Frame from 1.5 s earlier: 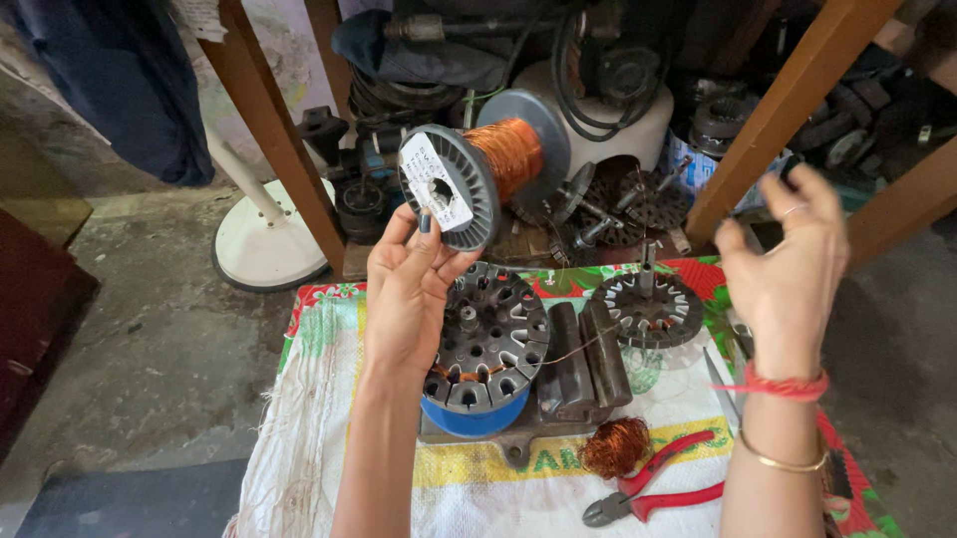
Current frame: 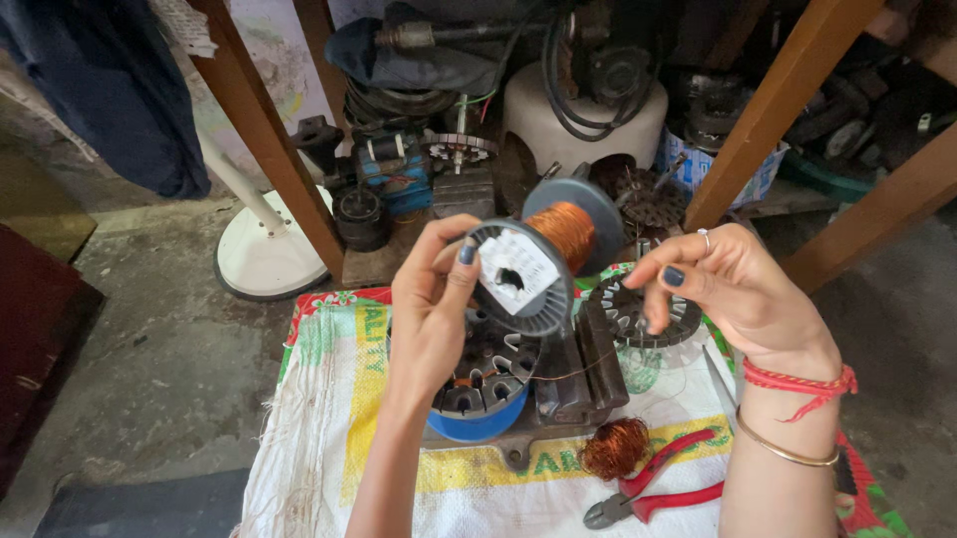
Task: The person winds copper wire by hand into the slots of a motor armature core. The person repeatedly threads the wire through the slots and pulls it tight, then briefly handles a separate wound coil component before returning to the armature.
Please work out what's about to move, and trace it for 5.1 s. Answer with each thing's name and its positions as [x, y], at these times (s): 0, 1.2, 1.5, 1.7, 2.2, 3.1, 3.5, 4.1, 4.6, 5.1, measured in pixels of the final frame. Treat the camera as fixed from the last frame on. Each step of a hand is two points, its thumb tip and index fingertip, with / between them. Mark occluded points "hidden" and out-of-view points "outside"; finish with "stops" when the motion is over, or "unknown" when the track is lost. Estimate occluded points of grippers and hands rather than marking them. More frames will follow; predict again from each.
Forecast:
gray spool of copper wire: [547, 251] [552, 311] [536, 296] [500, 289] [522, 223] [490, 230] [561, 341] [489, 181] [531, 268] [532, 309]
left hand: [475, 249]/[487, 231] [465, 248]/[486, 252] [460, 252]/[470, 247] [457, 278]/[444, 237] [428, 243]/[436, 223] [406, 237]/[416, 226] [480, 262]/[503, 272] [409, 241]/[420, 214] [435, 246]/[456, 236] [446, 251]/[466, 249]
right hand: [666, 279]/[639, 288] [621, 245]/[590, 240] [611, 236]/[571, 233] [578, 259]/[545, 262] [625, 316]/[602, 309] [665, 321]/[635, 307] [638, 265]/[615, 272] [547, 297]/[529, 308] [651, 285]/[617, 273] [608, 306]/[596, 300]

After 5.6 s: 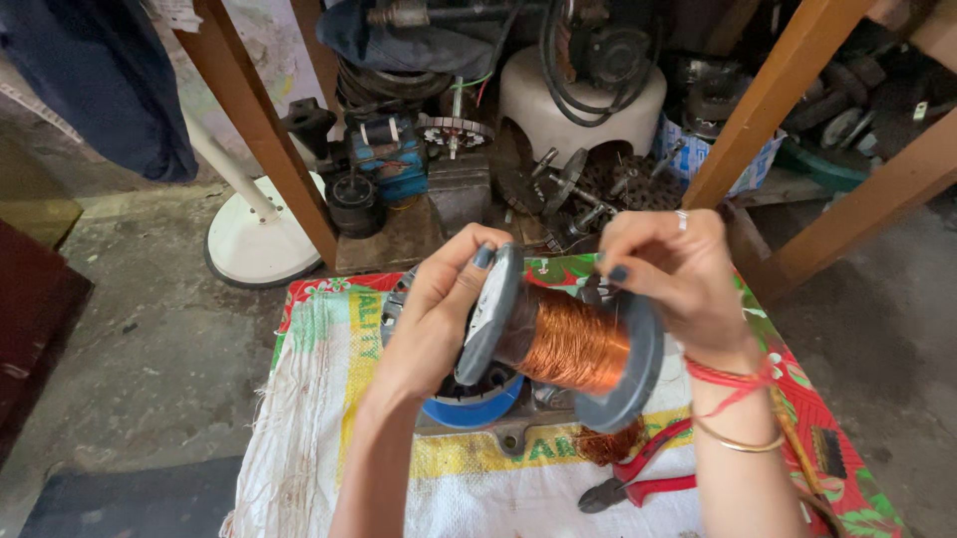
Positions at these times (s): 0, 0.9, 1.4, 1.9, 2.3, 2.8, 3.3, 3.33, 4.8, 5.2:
gray spool of copper wire: [561, 339] [309, 188] [380, 187] [468, 200] [520, 215] [523, 194] [556, 289] [554, 296] [549, 250] [571, 301]
left hand: [489, 250]/[516, 264] [315, 246]/[330, 204] [351, 239]/[356, 211] [414, 242]/[419, 202] [455, 242]/[470, 207] [448, 223]/[464, 202] [487, 248]/[504, 239] [490, 251]/[509, 242] [474, 237]/[491, 216] [503, 261]/[526, 259]
right hand: [606, 269]/[608, 276] [622, 204]/[598, 197] [918, 242]/[912, 216] [790, 260]/[819, 154] [556, 255]/[550, 232] [551, 264]/[538, 259] [616, 307]/[611, 294] [615, 307]/[612, 294] [619, 286]/[609, 278] [610, 270]/[612, 255]

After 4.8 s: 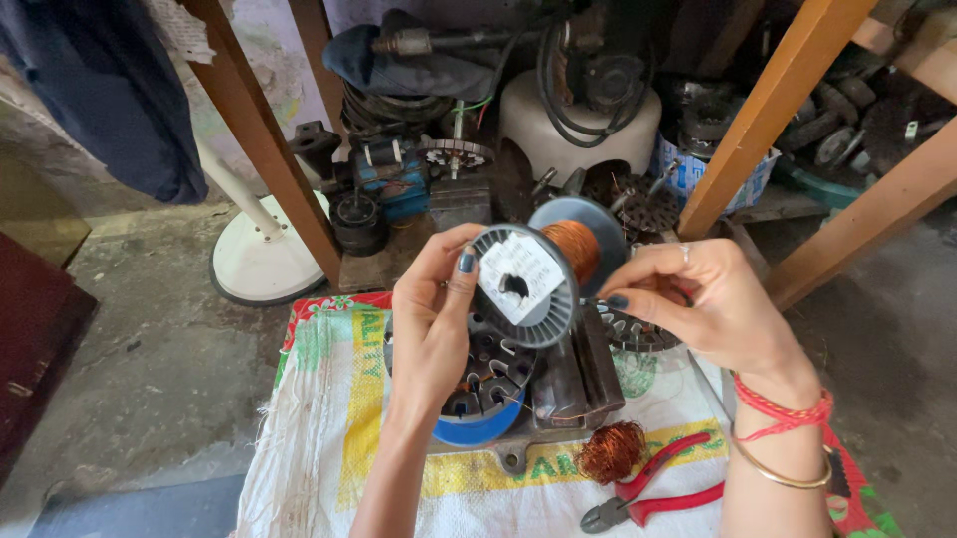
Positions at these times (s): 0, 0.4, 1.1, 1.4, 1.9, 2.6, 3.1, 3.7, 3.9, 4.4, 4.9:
gray spool of copper wire: [549, 267] [571, 318] [589, 314] [529, 231] [541, 280] [557, 333] [558, 346] [547, 352] [523, 333] [521, 336] [441, 232]
left hand: [475, 256]/[492, 234] [503, 279]/[526, 277] [488, 272]/[507, 263] [446, 247]/[461, 226] [469, 255]/[486, 245] [488, 280]/[518, 278] [489, 277]/[519, 282] [477, 268]/[501, 282] [449, 261]/[468, 265] [434, 267]/[455, 267] [364, 269]/[353, 247]
right hand: [619, 303]/[609, 295] [609, 287]/[611, 273] [589, 295]/[586, 262] [559, 296]/[547, 289] [614, 323]/[608, 317] [622, 299]/[609, 283] [618, 287]/[600, 270] [587, 294]/[574, 283] [576, 319]/[573, 318] [588, 328]/[571, 318] [549, 352]/[528, 318]

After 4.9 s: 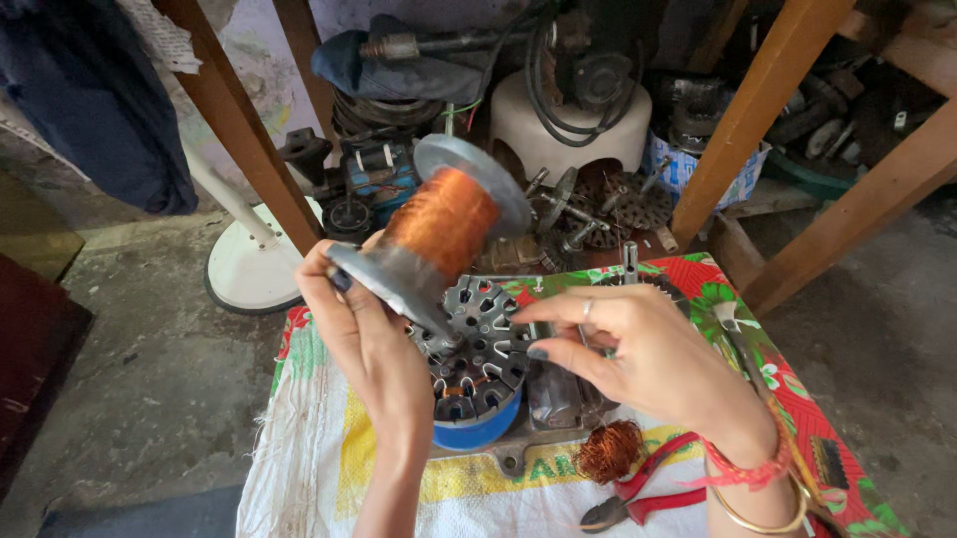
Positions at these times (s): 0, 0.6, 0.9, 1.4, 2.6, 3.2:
gray spool of copper wire: [434, 236] [497, 287] [536, 330] [518, 313] [536, 316] [528, 306]
left hand: [358, 276]/[346, 254] [419, 261]/[439, 244] [461, 275]/[489, 270] [456, 268]/[455, 251] [454, 264]/[483, 265] [447, 263]/[457, 256]
right hand: [546, 353]/[524, 320] [671, 288]/[657, 281] [660, 242]/[649, 240] [569, 275]/[557, 278] [618, 271]/[603, 260] [565, 302]/[554, 282]

